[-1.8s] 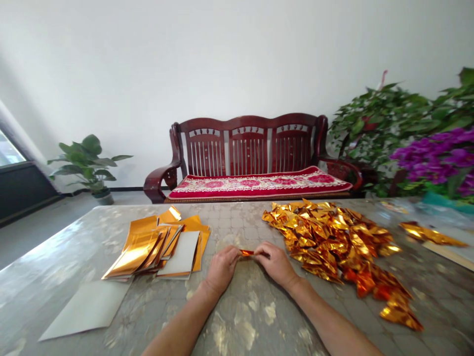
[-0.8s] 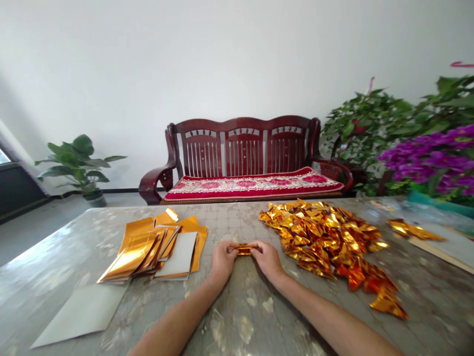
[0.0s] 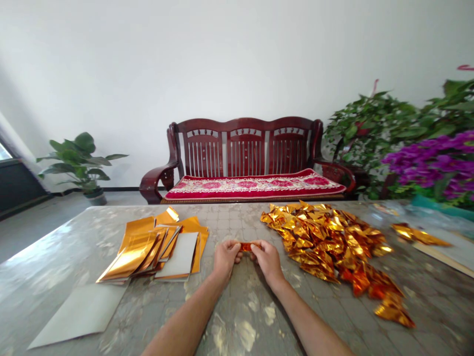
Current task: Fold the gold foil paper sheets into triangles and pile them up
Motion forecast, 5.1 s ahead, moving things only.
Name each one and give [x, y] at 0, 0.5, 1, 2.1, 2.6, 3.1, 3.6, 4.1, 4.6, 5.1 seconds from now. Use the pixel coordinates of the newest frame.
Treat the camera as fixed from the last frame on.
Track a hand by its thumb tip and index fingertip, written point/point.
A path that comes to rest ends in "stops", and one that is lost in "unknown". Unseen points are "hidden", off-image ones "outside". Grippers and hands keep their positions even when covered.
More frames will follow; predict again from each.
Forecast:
left hand: [243, 243]/[241, 246] [241, 244]/[239, 248] [242, 244]/[240, 249] [244, 242]/[241, 249] [242, 240]/[237, 248] [243, 240]/[237, 248] [242, 240]/[239, 244] [243, 239]/[241, 245] [232, 234]/[239, 239] [241, 242]/[238, 236]
right hand: [252, 245]/[249, 246] [251, 245]/[248, 247] [251, 245]/[249, 249] [251, 241]/[250, 248] [251, 241]/[252, 245] [252, 242]/[250, 240] [260, 237]/[250, 239] [259, 239]/[255, 238] [262, 238]/[259, 243] [260, 241]/[257, 243]

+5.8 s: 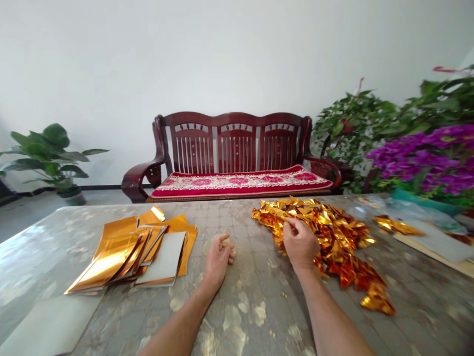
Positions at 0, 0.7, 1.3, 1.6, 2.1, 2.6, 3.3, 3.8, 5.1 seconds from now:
folded gold foil piece: [280, 215] [324, 220] hidden hidden hidden hidden hidden hidden hidden
gold foil sheet with white back: [104, 264] [104, 264] [104, 264] [104, 264] [106, 268] [112, 263] [152, 246] [226, 242] [230, 246]
left hand: [233, 244]/[229, 237] [233, 246]/[231, 238] [176, 221]/[176, 215] [134, 240]/[127, 233] [124, 254]/[120, 255] [123, 253]/[118, 255] [165, 250]/[164, 256] [224, 258]/[228, 252] [220, 258]/[226, 255]
right hand: [289, 224]/[285, 220] [330, 227]/[328, 220] [259, 245]/[252, 243] [257, 244]/[251, 244] [257, 243]/[252, 243] [257, 244]/[251, 243] [255, 244]/[248, 242] [246, 246]/[240, 241] [248, 254]/[241, 256]

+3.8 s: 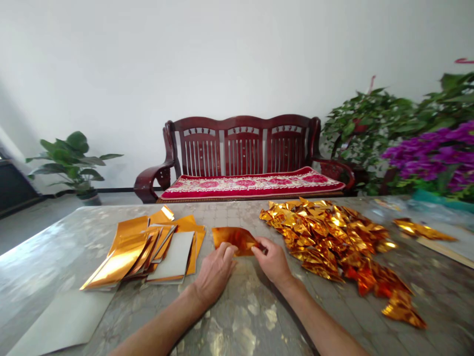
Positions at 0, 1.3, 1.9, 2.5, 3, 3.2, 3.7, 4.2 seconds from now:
left hand: [233, 259]/[237, 252] [228, 259]/[235, 256] [229, 257]/[226, 264] [231, 255]/[223, 262] [231, 254]/[223, 262] [231, 255]/[223, 262] [231, 256]/[225, 261] [239, 264]/[247, 262]
right hand: [255, 246]/[249, 241] [256, 255]/[250, 258] [252, 254]/[254, 260] [254, 254]/[258, 258] [255, 254]/[259, 258] [255, 254]/[260, 258] [256, 255]/[259, 254] [255, 254]/[256, 255]

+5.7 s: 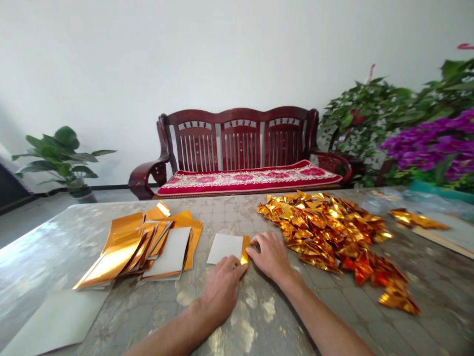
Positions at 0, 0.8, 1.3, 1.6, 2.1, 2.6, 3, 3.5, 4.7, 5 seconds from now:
gold foil sheet with white back: [229, 250] [230, 282] [234, 272] [237, 237] [238, 238] [238, 240] stops
left hand: [235, 276]/[248, 272] [232, 256]/[233, 248] [228, 248]/[227, 246] [226, 244]/[233, 240] [235, 250]/[239, 252] [233, 247]/[232, 259] [230, 247]/[226, 256] [231, 248]/[224, 253] [228, 251]/[226, 257] [228, 252]/[224, 257]
right hand: [249, 248]/[253, 244] [244, 260]/[239, 258] [245, 255]/[246, 256] [255, 242]/[246, 239] [248, 249]/[243, 248] [250, 247]/[248, 250] [249, 245]/[250, 251] [249, 246]/[250, 249] [249, 248]/[254, 252] [248, 249]/[253, 252]

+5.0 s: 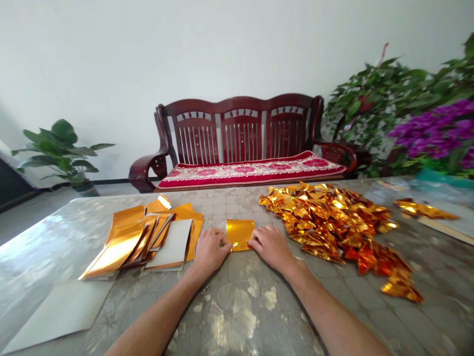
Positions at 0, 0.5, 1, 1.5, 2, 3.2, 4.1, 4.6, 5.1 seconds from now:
gold foil sheet with white back: [240, 235] [240, 235] [240, 235] [240, 237] [234, 235] [234, 272] [246, 235] [241, 232] [240, 234]
left hand: [230, 243]/[226, 248] [230, 245]/[229, 242] [240, 259]/[249, 253] [235, 264]/[243, 257] [231, 265]/[239, 264] [231, 250]/[231, 239] [228, 236]/[230, 239] [235, 245]/[238, 246] [232, 240]/[232, 246]
right hand: [250, 241]/[255, 243] [250, 241]/[256, 243] [252, 242]/[255, 242] [252, 240]/[255, 237] [257, 232]/[261, 237] [242, 256]/[244, 247] [256, 235]/[249, 227] [250, 243]/[251, 245] [250, 240]/[252, 243]

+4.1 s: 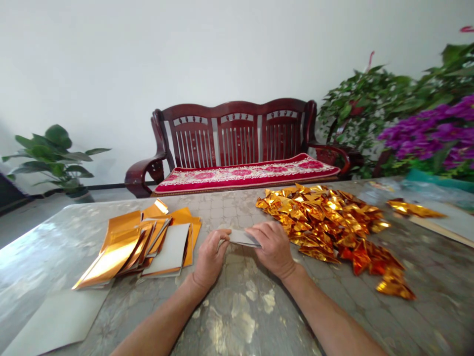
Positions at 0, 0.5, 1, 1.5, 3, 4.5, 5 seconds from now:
gold foil sheet with white back: [244, 238] [239, 235] [238, 237] [237, 238] [237, 237] [240, 250] [239, 245]
left hand: [226, 240]/[227, 242] [233, 248]/[235, 249] [230, 243]/[230, 249] [229, 242]/[225, 248] [234, 257]/[237, 255] [228, 246]/[233, 234] [235, 264]/[250, 265]
right hand: [253, 238]/[246, 230] [248, 246]/[249, 248] [248, 243]/[250, 246] [250, 242]/[250, 243] [247, 242]/[250, 233] [247, 247]/[236, 248] [249, 246]/[247, 248]

